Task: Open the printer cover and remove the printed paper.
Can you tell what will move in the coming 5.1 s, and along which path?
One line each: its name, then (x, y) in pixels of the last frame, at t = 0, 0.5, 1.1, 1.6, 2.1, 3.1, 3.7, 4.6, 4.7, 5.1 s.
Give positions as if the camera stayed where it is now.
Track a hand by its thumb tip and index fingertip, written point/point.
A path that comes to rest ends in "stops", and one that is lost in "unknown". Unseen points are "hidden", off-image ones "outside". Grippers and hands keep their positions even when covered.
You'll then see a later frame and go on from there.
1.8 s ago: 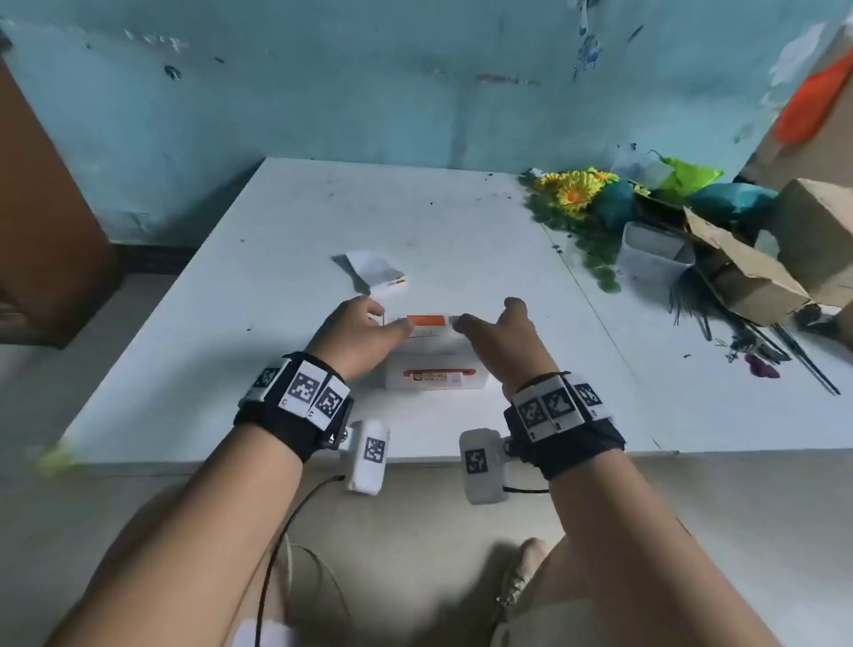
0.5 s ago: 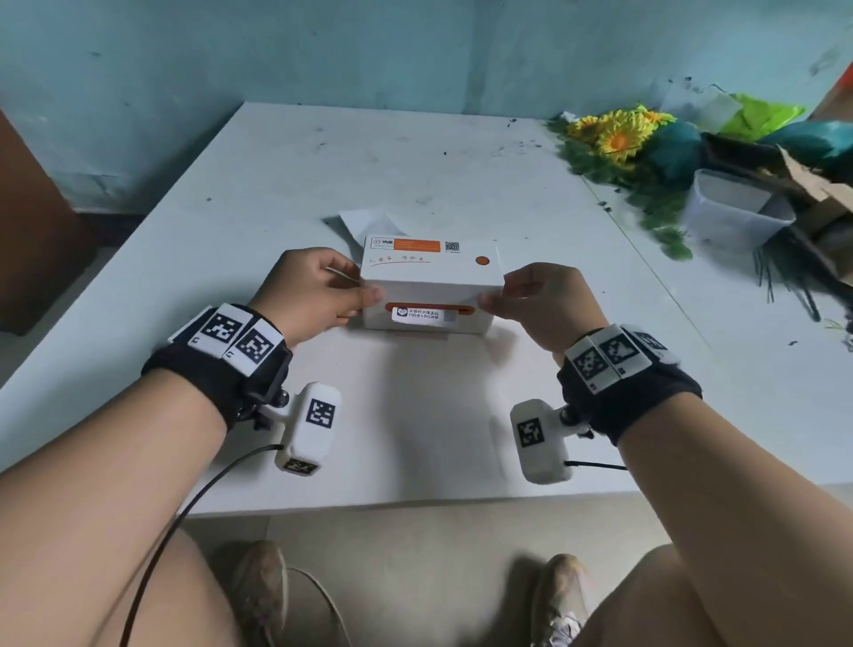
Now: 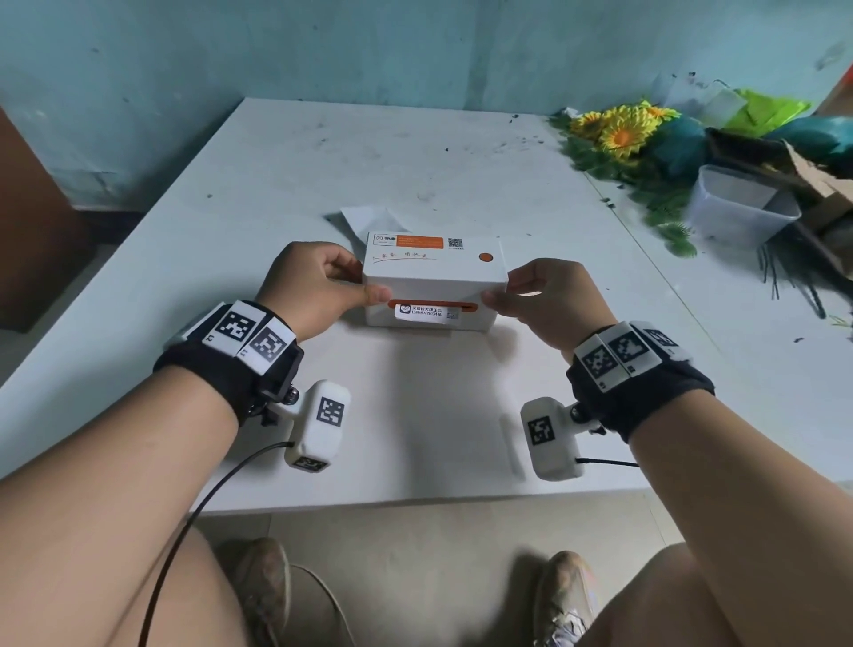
white and orange label printer: (433, 280) (432, 279) (433, 288) (428, 282) (440, 272) (453, 271) stops
printed paper label: (426, 313) (426, 313) (426, 313) (426, 313) (426, 313) (426, 313) (438, 293) (450, 280) (454, 277) (476, 251)
left hand: (389, 297)/(363, 283) (390, 296)/(379, 286) (392, 260)/(362, 273) (384, 217)/(348, 279) (375, 245)/(390, 258) (381, 282)/(377, 256) (396, 275)/(408, 273) (430, 266)/(435, 270) (439, 265)/(440, 269) (409, 190)/(460, 253)
right hand: (481, 293)/(506, 289) (480, 295)/(505, 290) (491, 266)/(507, 274) (508, 237)/(507, 254) (495, 281)/(493, 266) (508, 293)/(491, 254) (479, 290)/(466, 271) (458, 299)/(424, 289) (459, 300)/(425, 295) (523, 243)/(487, 235)

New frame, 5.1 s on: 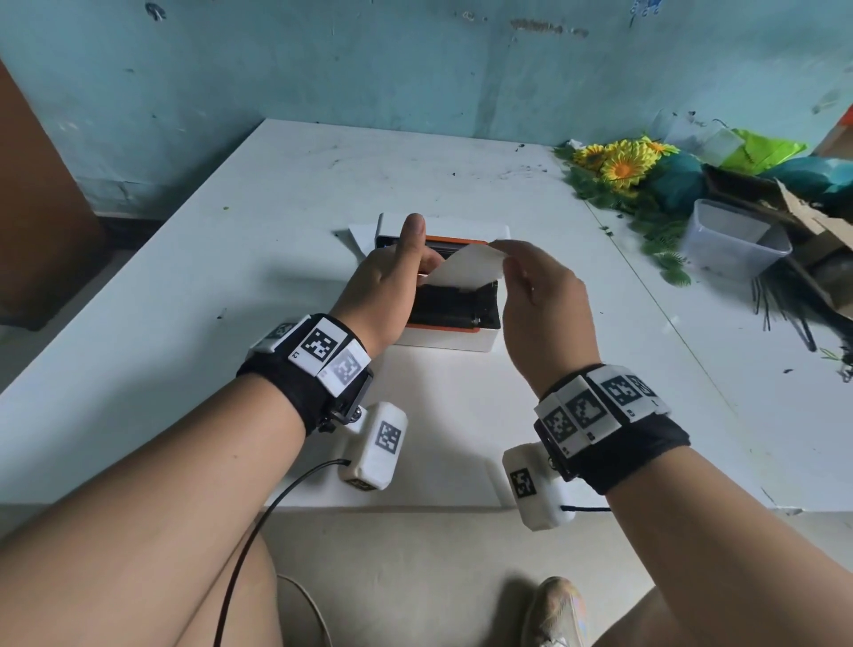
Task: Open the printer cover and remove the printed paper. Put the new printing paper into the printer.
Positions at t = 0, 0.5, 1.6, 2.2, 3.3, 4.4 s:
printed paper label: (467, 268) (480, 276) (560, 330) (546, 318) stops
blank folded printing paper: (361, 236) (361, 236) (361, 236) (361, 236) (361, 236) (385, 266)
left hand: (411, 211)/(456, 271) (441, 269)/(452, 236) (539, 315)/(531, 260) (442, 274)/(449, 256) (377, 270)/(393, 273) (378, 259)/(378, 263)
right hand: (516, 264)/(483, 255) (506, 280)/(488, 274) (587, 330)/(579, 327) (526, 300)/(540, 283) (493, 234)/(504, 282) (458, 254)/(500, 285)

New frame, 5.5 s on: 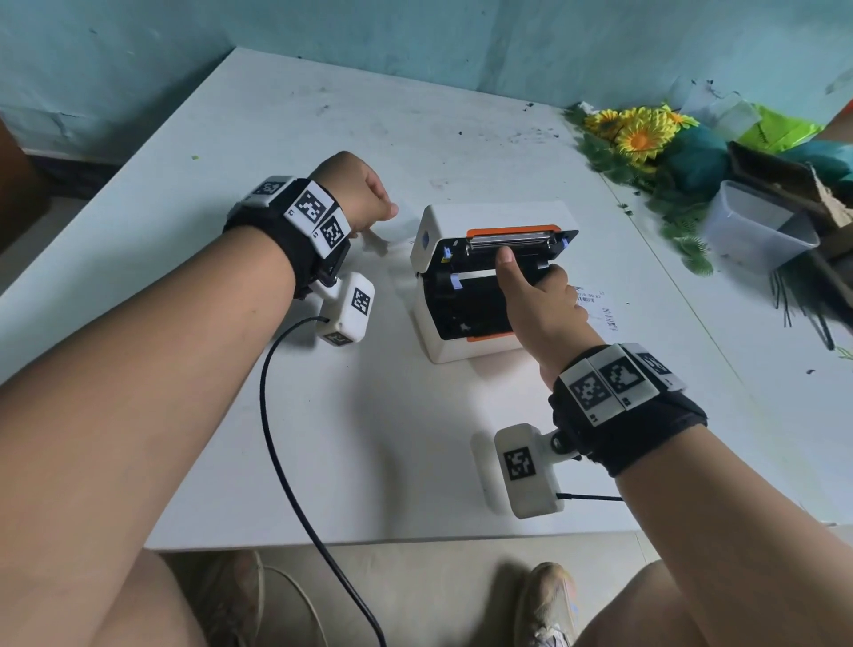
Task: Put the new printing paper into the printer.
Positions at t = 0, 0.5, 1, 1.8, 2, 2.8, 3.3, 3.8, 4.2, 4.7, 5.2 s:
white and orange label printer: (485, 283) (484, 284) (485, 284) (485, 282) (486, 282) (487, 282) (489, 282) (476, 289) (446, 319) (442, 324) (438, 318)
blank folded printing paper: (397, 224) (394, 223) (398, 225) (400, 213) (404, 211) (394, 203) (403, 188) (398, 175) (402, 188) (420, 206) (415, 207)
left hand: (392, 210)/(382, 211) (391, 243)/(364, 194) (390, 246)/(374, 205) (405, 245)/(374, 225) (404, 247)/(380, 226) (370, 208)/(369, 210) (384, 181)/(383, 186) (384, 196)/(393, 203) (363, 220)/(382, 204) (360, 263)/(379, 231) (361, 271)/(397, 261)
right hand: (507, 247)/(537, 271) (505, 246)/(535, 271) (504, 249)/(539, 271) (502, 252)/(535, 270) (501, 252)/(534, 270) (510, 241)/(537, 266) (558, 193)/(587, 166) (513, 215)/(533, 197) (531, 221)/(510, 252) (496, 240)/(487, 256) (497, 229)/(480, 248)

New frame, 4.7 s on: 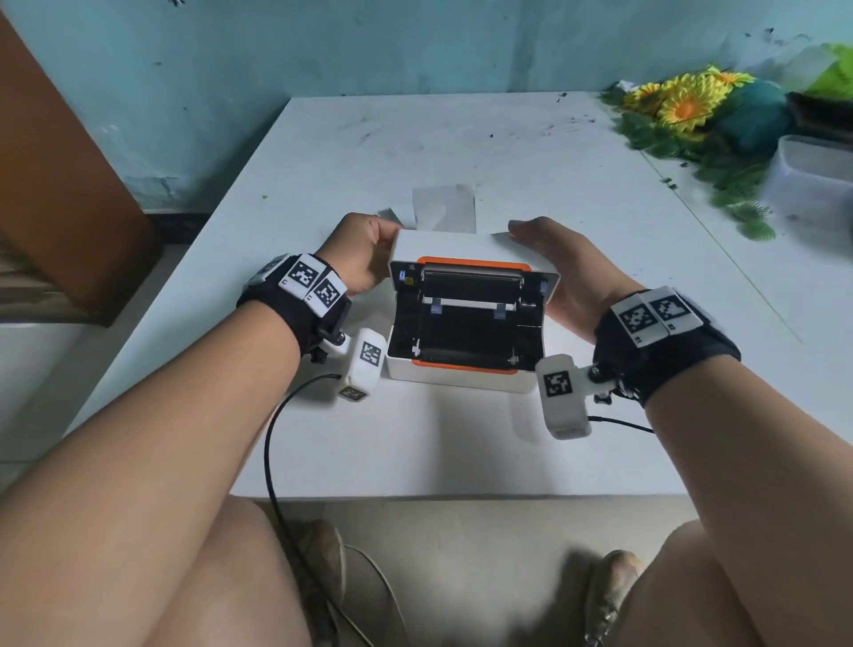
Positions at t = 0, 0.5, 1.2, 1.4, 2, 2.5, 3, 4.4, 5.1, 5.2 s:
blank folded printing paper: (443, 211) (437, 212) (469, 222) (479, 225) (480, 224) (482, 227) (473, 221) (471, 215) (482, 218) (482, 220)
left hand: (397, 267)/(412, 237) (398, 274)/(427, 261) (420, 224)/(455, 262) (425, 225)/(459, 268) (435, 230)/(462, 257) (433, 230)/(458, 261) (431, 229)/(457, 266) (426, 227)/(454, 265) (426, 224)/(460, 256) (425, 229)/(456, 264)
right hand: (510, 232)/(499, 246) (509, 221)/(497, 240) (554, 218)/(501, 273) (546, 225)/(509, 254) (543, 240)/(513, 268) (547, 243)/(514, 269) (543, 229)/(509, 273) (507, 229)/(487, 256) (517, 232)/(492, 257) (515, 227)/(493, 254)

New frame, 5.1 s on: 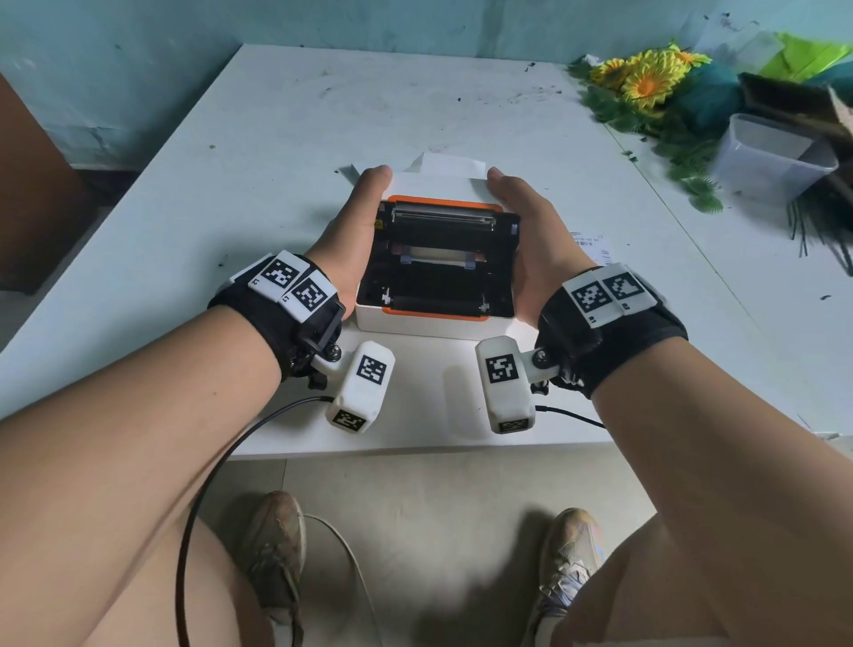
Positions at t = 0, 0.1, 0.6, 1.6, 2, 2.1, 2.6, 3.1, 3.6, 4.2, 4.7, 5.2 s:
blank folded printing paper: (449, 165) (449, 168) (449, 167) (443, 170) (444, 171) (444, 171) (438, 269) (436, 269) (436, 264) (438, 270) (442, 277) (440, 281)
left hand: (390, 168)/(426, 207) (390, 175)/(421, 215) (389, 171)/(423, 211) (391, 176)/(420, 217) (392, 165)/(425, 212) (393, 172)/(423, 212) (386, 164)/(423, 215) (382, 169)/(413, 217) (383, 163)/(406, 218) (388, 161)/(404, 213) (385, 165)/(411, 221) (386, 168)/(418, 213)
right hand: (485, 181)/(459, 210) (483, 175)/(460, 207) (478, 172)/(464, 200) (483, 178)/(458, 209) (477, 177)/(459, 207) (482, 179)/(458, 211) (479, 192)/(463, 224) (477, 177)/(469, 228) (478, 180)/(466, 223) (471, 180)/(459, 216) stops

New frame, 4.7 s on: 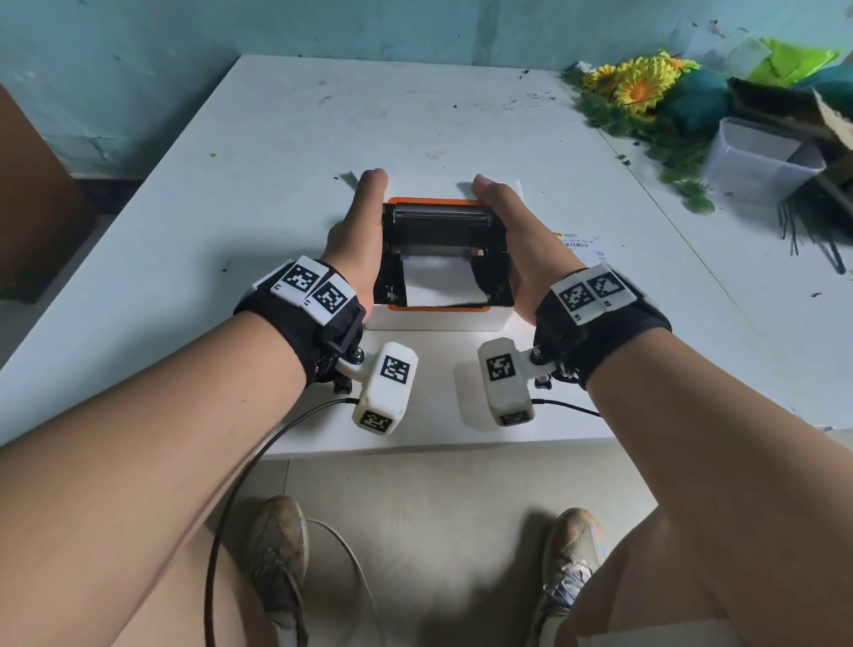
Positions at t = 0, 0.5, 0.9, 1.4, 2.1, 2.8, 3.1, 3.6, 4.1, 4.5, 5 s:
white and orange label printer: (441, 257) (441, 256) (442, 256) (440, 255) (440, 255) (440, 258) (439, 261) (436, 272) stops
blank folded printing paper: (443, 279) (441, 283) (445, 286) (435, 290) (439, 293) (439, 295) (439, 296) (435, 298) (435, 299) (398, 180) (398, 180)
left hand: (386, 171)/(411, 225) (387, 173)/(418, 217) (389, 171)/(419, 213) (390, 170)/(423, 211) (389, 170)/(419, 213) (389, 185)/(416, 204) (392, 197)/(412, 202) (391, 227)/(412, 220) (388, 227)/(387, 214) (386, 243)/(388, 216) (399, 262)/(405, 224)
right hand: (468, 182)/(458, 223) (472, 180)/(457, 223) (468, 187)/(462, 227) (467, 186)/(458, 225) (466, 187)/(458, 223) (472, 199)/(469, 218) (476, 209)/(464, 221) (485, 236)/(484, 215) (490, 241)/(488, 211) (483, 253)/(482, 209) (473, 258)/(484, 217)

